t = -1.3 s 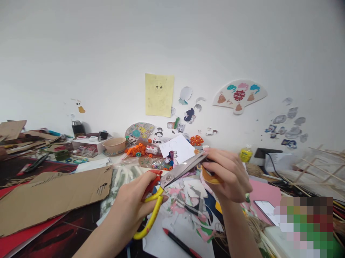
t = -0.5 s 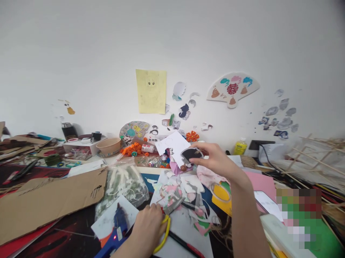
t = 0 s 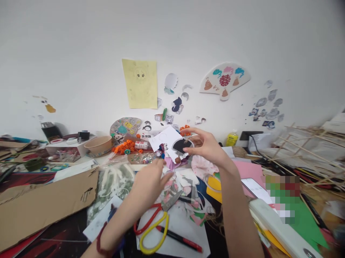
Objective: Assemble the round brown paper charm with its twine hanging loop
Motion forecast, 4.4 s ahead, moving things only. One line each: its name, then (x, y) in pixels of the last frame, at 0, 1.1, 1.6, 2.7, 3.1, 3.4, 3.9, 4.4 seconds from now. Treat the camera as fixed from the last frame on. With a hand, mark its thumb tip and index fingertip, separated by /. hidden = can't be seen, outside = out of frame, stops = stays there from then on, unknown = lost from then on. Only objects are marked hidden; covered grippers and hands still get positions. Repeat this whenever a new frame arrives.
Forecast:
round brown paper charm with twine loop: (183, 146) (176, 132) (177, 132) (176, 134) stops
left hand: (170, 173)/(165, 168) (172, 134)/(173, 136) (174, 135)/(174, 138) (173, 135)/(171, 141) (172, 136)/(169, 143) stops
right hand: (184, 150)/(182, 133) (175, 136)/(175, 134) (175, 134)/(176, 135) (174, 134)/(175, 136) (172, 136)/(174, 138) stops

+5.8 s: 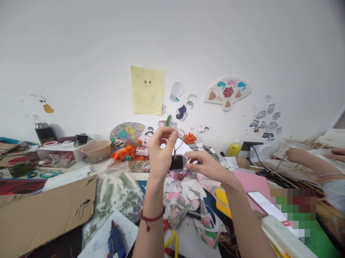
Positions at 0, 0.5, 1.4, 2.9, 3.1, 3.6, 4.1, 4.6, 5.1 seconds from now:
round brown paper charm with twine loop: (177, 163) (188, 182) (183, 171) (174, 176) (171, 174) (179, 172) (179, 179) (190, 204) (179, 172)
left hand: (178, 132)/(178, 134) (195, 144)/(190, 148) (182, 140)/(189, 136) (182, 146)/(186, 147) (182, 146)/(187, 147) (181, 148)/(184, 149) (189, 147)/(192, 150) (198, 141)/(202, 146) (160, 146)/(170, 160)
right hand: (184, 161)/(186, 167) (188, 177)/(177, 171) (181, 167)/(185, 167) (178, 159)/(177, 161) (179, 155)/(178, 160) (188, 151)/(186, 154) (194, 174)/(190, 151) (201, 195)/(182, 197) (188, 167)/(177, 168)

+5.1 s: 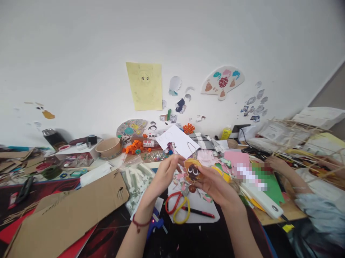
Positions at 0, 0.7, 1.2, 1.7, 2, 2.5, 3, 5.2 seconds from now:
round brown paper charm with twine loop: (193, 169) (197, 168) (221, 176) (213, 187) (210, 186) (212, 197) (214, 206) (208, 197)
left hand: (179, 155)/(185, 161) (189, 183)/(188, 183) (215, 191)/(213, 190) (210, 189)/(209, 192) (206, 187)/(206, 190) (205, 192)/(205, 194) (201, 203)/(202, 205) unknown
right hand: (198, 166)/(191, 166) (205, 164)/(194, 161) (228, 172)/(214, 165) (214, 182)/(210, 190) (216, 178)/(220, 178) (207, 191)/(203, 186) (209, 201)/(206, 200) (241, 194)/(239, 190)

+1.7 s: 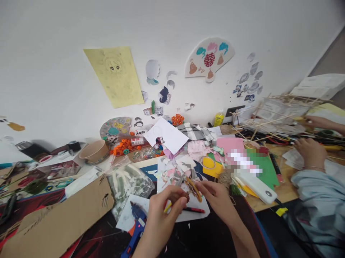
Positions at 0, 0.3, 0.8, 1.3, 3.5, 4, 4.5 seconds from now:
round brown paper charm with twine loop: (194, 190) (192, 188) (194, 200) (202, 203) (195, 194) stops
right hand: (196, 183)/(193, 191) (199, 178)/(204, 176) (188, 195)/(186, 188) (197, 199)/(194, 198) (230, 187)/(229, 183) (207, 203)/(202, 199) (200, 204)/(194, 200)

